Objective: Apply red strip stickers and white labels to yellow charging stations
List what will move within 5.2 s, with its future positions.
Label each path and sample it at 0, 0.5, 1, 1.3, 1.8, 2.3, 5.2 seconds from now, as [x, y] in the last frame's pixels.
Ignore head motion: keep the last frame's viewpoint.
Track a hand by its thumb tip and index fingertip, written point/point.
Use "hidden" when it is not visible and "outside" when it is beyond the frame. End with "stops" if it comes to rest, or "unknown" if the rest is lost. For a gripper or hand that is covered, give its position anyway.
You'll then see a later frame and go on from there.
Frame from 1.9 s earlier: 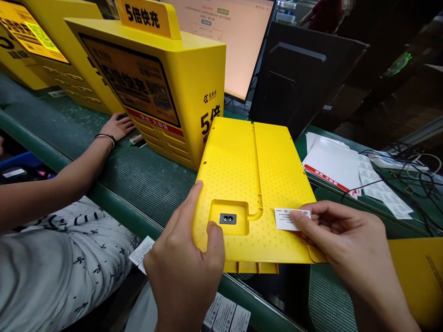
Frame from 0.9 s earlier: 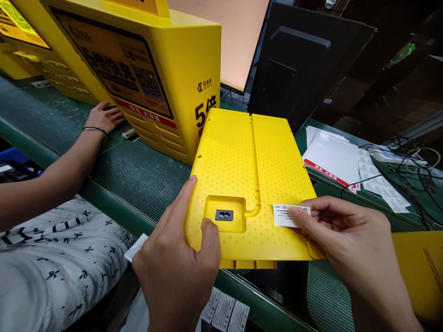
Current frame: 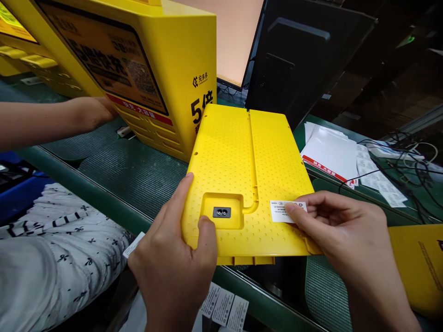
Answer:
yellow charging station: [246, 180] [246, 180] [246, 179] [246, 180] [246, 179] [249, 179] [437, 273]
small white printed label: [287, 211] [287, 213] [286, 212] [285, 212] [282, 210] [281, 210] [421, 297]
left hand: [195, 213]/[187, 178] [195, 210]/[188, 176] [196, 211]/[187, 175] [195, 210]/[187, 175] [196, 211]/[188, 175] [196, 211]/[188, 175] [438, 256]/[372, 218]
right hand: [287, 205]/[292, 208] [285, 209]/[292, 211] [286, 205]/[292, 209] [285, 209]/[290, 208] [284, 209]/[291, 217] [286, 208]/[296, 214] outside

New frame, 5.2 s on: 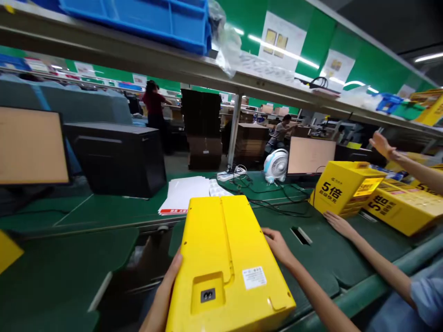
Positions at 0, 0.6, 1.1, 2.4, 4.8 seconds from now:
yellow charging station: [225, 258] [232, 242] hidden [251, 254] [251, 254]
black power cable: [270, 205] [272, 210] [269, 194] [256, 216] hidden
left hand: [191, 257]/[188, 248] [211, 241]/[197, 225] unknown
right hand: [258, 230]/[257, 229] [273, 215]/[276, 215] [272, 201]/[277, 204] [263, 271]/[263, 268] unknown

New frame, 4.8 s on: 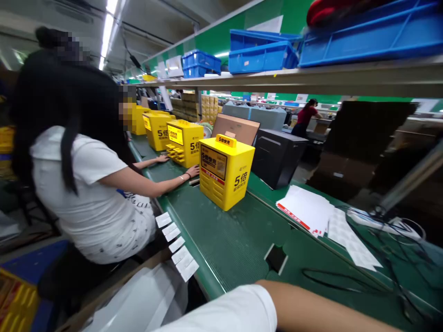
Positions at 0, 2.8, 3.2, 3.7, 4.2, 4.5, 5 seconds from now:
yellow charging station: [225, 172] [225, 172] [225, 172] [225, 172] [284, 263] [286, 266] [285, 267]
small white printed label: hidden [215, 251] [255, 281] [278, 279] [302, 277] stops

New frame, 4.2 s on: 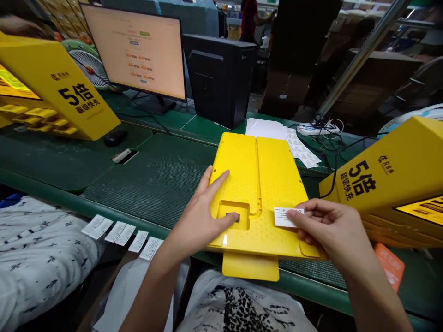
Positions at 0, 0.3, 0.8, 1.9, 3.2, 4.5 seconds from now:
left hand: [231, 204]/[221, 166] [220, 210]/[231, 180] stops
right hand: [288, 214]/[296, 213] [282, 218]/[291, 214] [283, 218]/[291, 213] [283, 221]/[291, 214] [283, 220]/[290, 215] [279, 218]/[289, 219]

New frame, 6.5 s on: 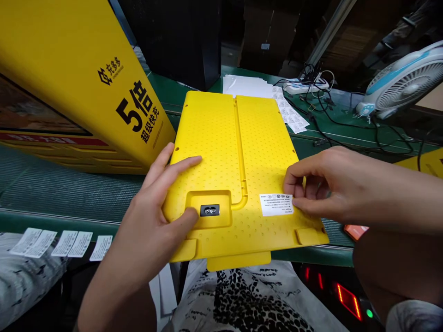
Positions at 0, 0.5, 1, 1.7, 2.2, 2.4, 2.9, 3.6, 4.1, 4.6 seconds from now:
small white printed label: [276, 205] [276, 206] [275, 203] [316, 200] [264, 200] [268, 201] [280, 199] [281, 203] stops
left hand: [196, 203]/[199, 163] [198, 202]/[199, 162] [193, 203]/[200, 162] [190, 201]/[201, 167] [255, 207]/[259, 208] [259, 211]/[263, 216] [193, 194]/[193, 167] [190, 196]/[195, 169] stops
right hand: [298, 200]/[295, 208] [288, 201]/[297, 212] [290, 202]/[293, 207] [313, 203]/[325, 204] [293, 210]/[291, 170] [282, 220]/[280, 194] [274, 207]/[290, 197] [273, 212]/[288, 202] stops

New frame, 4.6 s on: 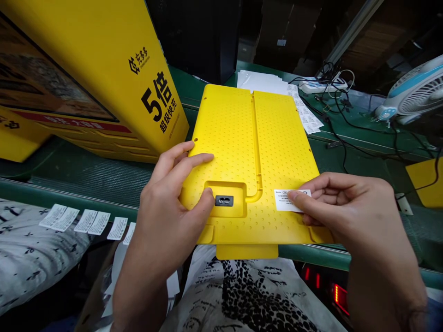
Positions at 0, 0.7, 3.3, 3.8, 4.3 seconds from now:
yellow charging station: [253, 166] [255, 167] [320, 179] stops
small white printed label: [291, 200] [289, 199] [417, 200] hidden hidden
black power cable: hidden hidden [440, 122] [424, 151] [358, 152]
left hand: [206, 185]/[212, 159] [208, 184]/[212, 159] outside/[411, 122] outside outside
right hand: [286, 203]/[299, 199] [291, 193]/[303, 202] outside [386, 208]/[348, 199] [308, 266]/[287, 246]

